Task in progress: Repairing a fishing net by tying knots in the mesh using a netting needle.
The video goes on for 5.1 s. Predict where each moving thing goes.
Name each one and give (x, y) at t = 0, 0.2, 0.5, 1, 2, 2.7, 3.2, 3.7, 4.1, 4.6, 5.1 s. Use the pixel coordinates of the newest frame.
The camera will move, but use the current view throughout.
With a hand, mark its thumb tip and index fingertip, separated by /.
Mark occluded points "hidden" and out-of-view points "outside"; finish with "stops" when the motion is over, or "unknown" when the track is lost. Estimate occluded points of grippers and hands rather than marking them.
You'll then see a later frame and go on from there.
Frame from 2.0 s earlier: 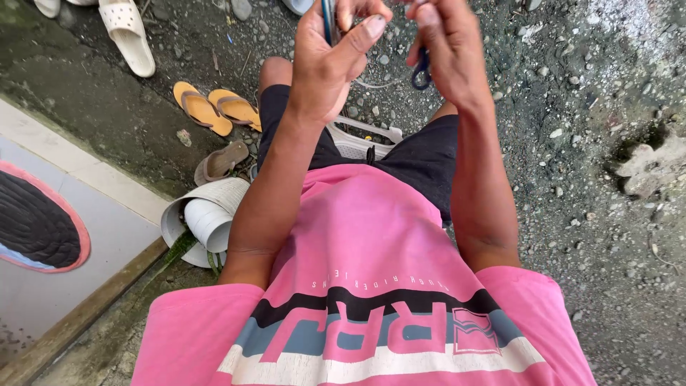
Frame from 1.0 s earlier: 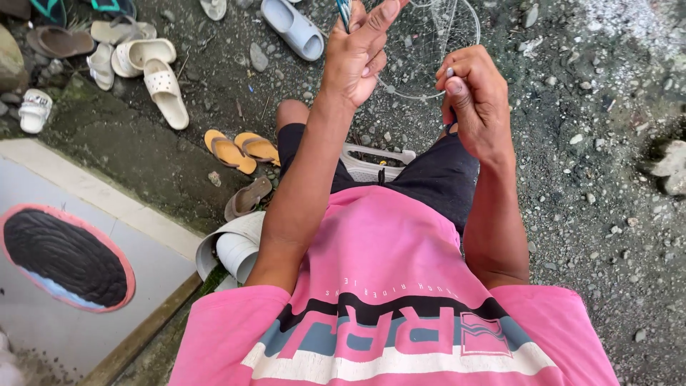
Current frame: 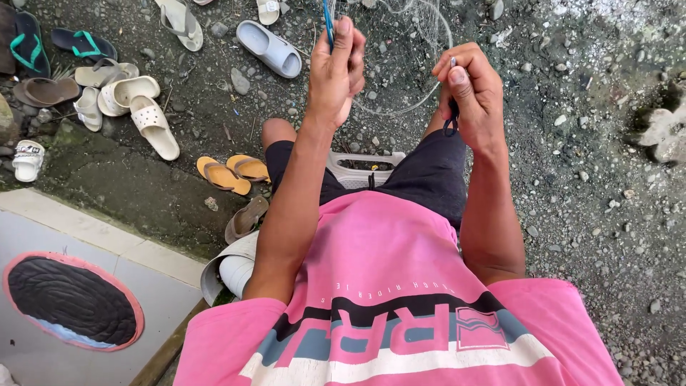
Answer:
blue netting needle: (328, 21) (320, 32) (315, 44) (322, 49) (321, 80) (320, 80) (320, 79) (321, 77) (283, 32) (311, 14) (310, 34)
small dark-handled scissors: (452, 109) (452, 109) (442, 111) (444, 107) (426, 97) (423, 99) (419, 100) (391, 74) (404, 94) (437, 102) (440, 105)
clear fishing net with white edge cord: (405, 45) (392, 55) (388, 62) (394, 66) (382, 104) (380, 102) (380, 103) (380, 98) (368, 40) (392, 18) (392, 25)
left hand: (346, 27)/(360, 45) (331, 35)/(342, 64) (347, 68)/(328, 70) (366, 74)/(333, 71) (377, 92)/(339, 96) (375, 86)/(339, 89) (376, 86)/(338, 90) (376, 81)/(341, 86) (308, 32)/(339, 54) (335, 7)/(336, 44) (344, 32)/(351, 28)
right hand: (455, 68)/(442, 78) (454, 70)/(441, 82) (441, 75)/(432, 88) (443, 74)/(433, 85) (387, 86)/(399, 80) (387, 79)/(395, 75) (386, 79)/(391, 72) (391, 79)/(394, 69) (398, 44)/(399, 53) (439, 57)/(434, 67) (442, 60)/(434, 71)

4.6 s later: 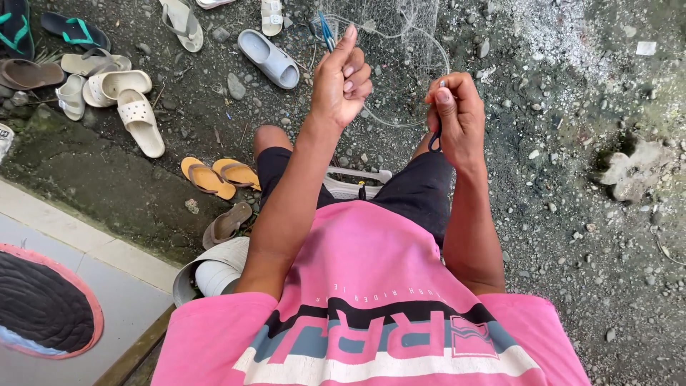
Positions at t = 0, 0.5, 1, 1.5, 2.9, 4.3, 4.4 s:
blue netting needle: (327, 35) (323, 53) (317, 56) (321, 66) (310, 62) (301, 67) (304, 67)
small dark-handled scissors: (437, 127) (439, 130) (435, 129) (431, 130) (398, 77) (404, 121) (407, 119)
clear fishing net with white edge cord: (402, 48) (401, 54) (392, 55) (391, 62) (374, 60) (366, 70) (371, 70)
left hand: (350, 32)/(347, 65) (356, 55)/(362, 52) (355, 58)/(353, 59) (367, 74)/(356, 70) (358, 58)/(333, 67) (350, 89)/(316, 81) (356, 91)/(322, 84)
right hand: (442, 87)/(436, 95) (444, 90)/(435, 99) (439, 91)/(433, 99) (434, 87)/(430, 96) (368, 66)/(378, 58) (385, 106)/(392, 114) (383, 106)/(392, 113)

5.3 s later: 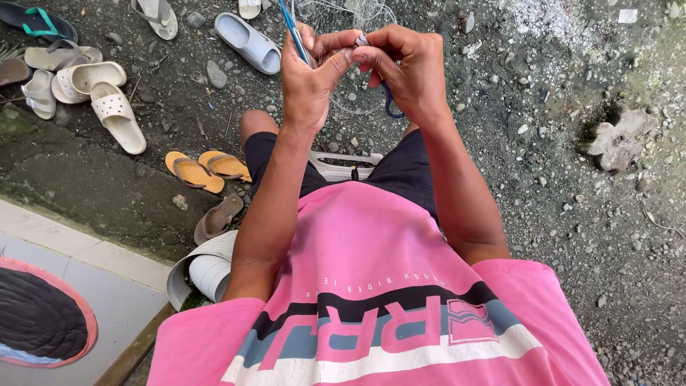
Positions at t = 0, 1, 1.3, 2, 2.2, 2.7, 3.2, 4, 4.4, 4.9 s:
blue netting needle: (295, 34) (246, 22) (234, 15) (249, 31) (289, 46) (373, 126) (394, 70) (428, 107) (436, 64) (467, 63)
small dark-handled scissors: (386, 88) hidden hidden (358, 186) stops
clear fishing net with white edge cord: (362, 27) (324, 6) outside outside (317, 2) outside (328, 28) (392, 41) (399, 38) (416, 62)
left hand: (353, 54)/(316, 46) (246, 11)/(271, 17) (232, 6)/outside (249, 16)/(273, 15) (291, 35)/(308, 43) (284, 23)/(289, 11) (258, 88)/(258, 78) (280, 98)/(336, 69) (355, 145)/(379, 126) (327, 148)/(322, 105)
right hand: (353, 48)/(360, 54) (343, 135)/(337, 138) (335, 167)/(333, 169) (326, 158)/(325, 151) (317, 93)/(321, 88) (365, 148)/(366, 137) (375, 61)/(387, 73) (409, 92)/(415, 108) (418, 53)/(420, 68) (454, 51)/(463, 65)

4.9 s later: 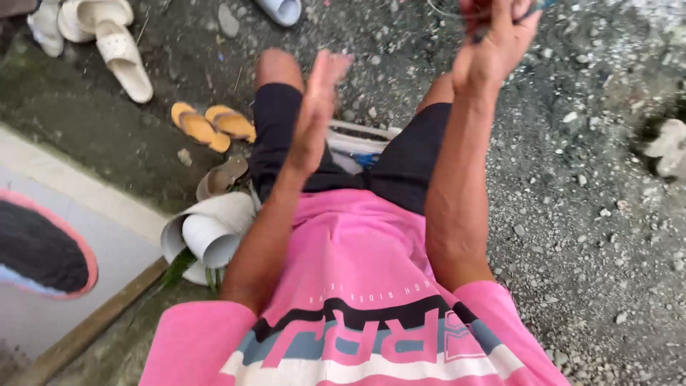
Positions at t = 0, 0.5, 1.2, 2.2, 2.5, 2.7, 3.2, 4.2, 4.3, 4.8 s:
blue netting needle: (520, 13) (526, 61) (504, 77) (488, 108) (455, 107) (435, 108) (440, 105) outside outside outside
clear fishing net with white edge cord: (452, 9) outside outside outside outside outside outside outside outside outside
left hand: (319, 109)/(324, 54) (295, 79)/(247, 82) (282, 94)/(226, 94) outside outside outside outside outside outside outside
right hand: outside/(514, 17) (510, 38)/(516, 65) (491, 58)/(497, 83) (462, 88)/(471, 111) (423, 92)/(439, 112) (405, 95)/(420, 114) (411, 89)/(428, 110) (400, 13)/outside outside outside

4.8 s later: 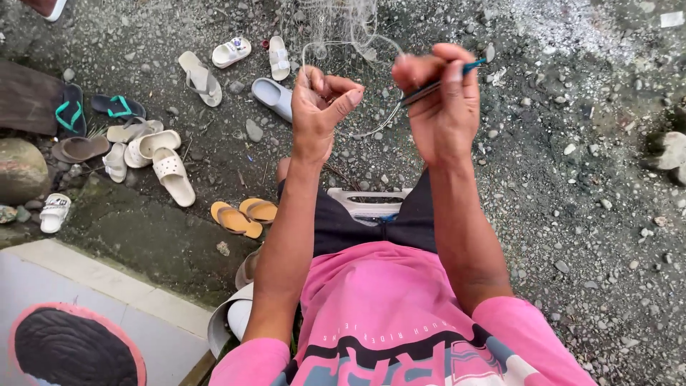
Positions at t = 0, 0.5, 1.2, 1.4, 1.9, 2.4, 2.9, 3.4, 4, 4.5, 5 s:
blue netting needle: (443, 81) (407, 110) (449, 119) (453, 120) (457, 116) (462, 112) (409, 93) (382, 57) (417, 84) (433, 88) (417, 95)
clear fishing net with white edge cord: (354, 51) (357, 60) (353, 60) (351, 54) (357, 54) (365, 52) (358, 53) (342, 60) (373, 49) (388, 50) (383, 55)
left hand: (357, 95)/(322, 87) (368, 104)/(335, 99) (357, 98)/(324, 96) (359, 97)/(327, 96) (361, 93)/(332, 95) (360, 87)/(329, 86) (360, 86)/(323, 82) (335, 76)/(316, 85) (350, 50)/(344, 60) (379, 67)/(382, 59) (372, 74)/(380, 64)
right hand: (455, 66)/(439, 52) (376, 105)/(377, 103) (416, 104)/(416, 103) (423, 105)/(421, 106) (432, 102)/(432, 105) (437, 97)/(438, 102) (364, 87)/(366, 75) (351, 50)/(349, 52) (394, 63)/(394, 60) (410, 61)/(410, 58) (392, 67)/(393, 63)

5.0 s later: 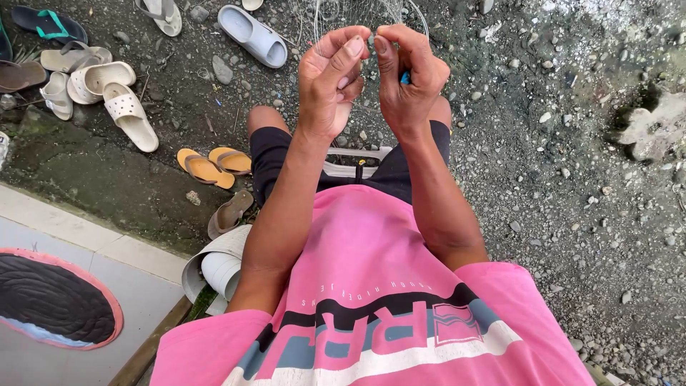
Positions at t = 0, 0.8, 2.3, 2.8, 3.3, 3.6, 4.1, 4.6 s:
blue netting needle: (405, 77) (372, 25) (340, 51) (380, 56) (368, 123) (410, 49) outside outside
clear fishing net with white edge cord: (371, 24) (340, 17) (326, 12) (334, 28) (333, 38) (336, 36) (332, 15) (314, 4)
left hand: (357, 46)/(367, 33) (335, 33)/(342, 28) (328, 27)/(336, 19) (318, 31)/(326, 20) (307, 32)/(321, 38) (309, 31)/(321, 31) (315, 31)/(307, 19) (290, 3)/(304, 24)
right hand: (381, 41)/(382, 36) (362, 12)/(370, 13) (331, 35)/outside (353, 65)/(364, 49) (327, 117)/(319, 110) (360, 46)/(356, 50) outside outside

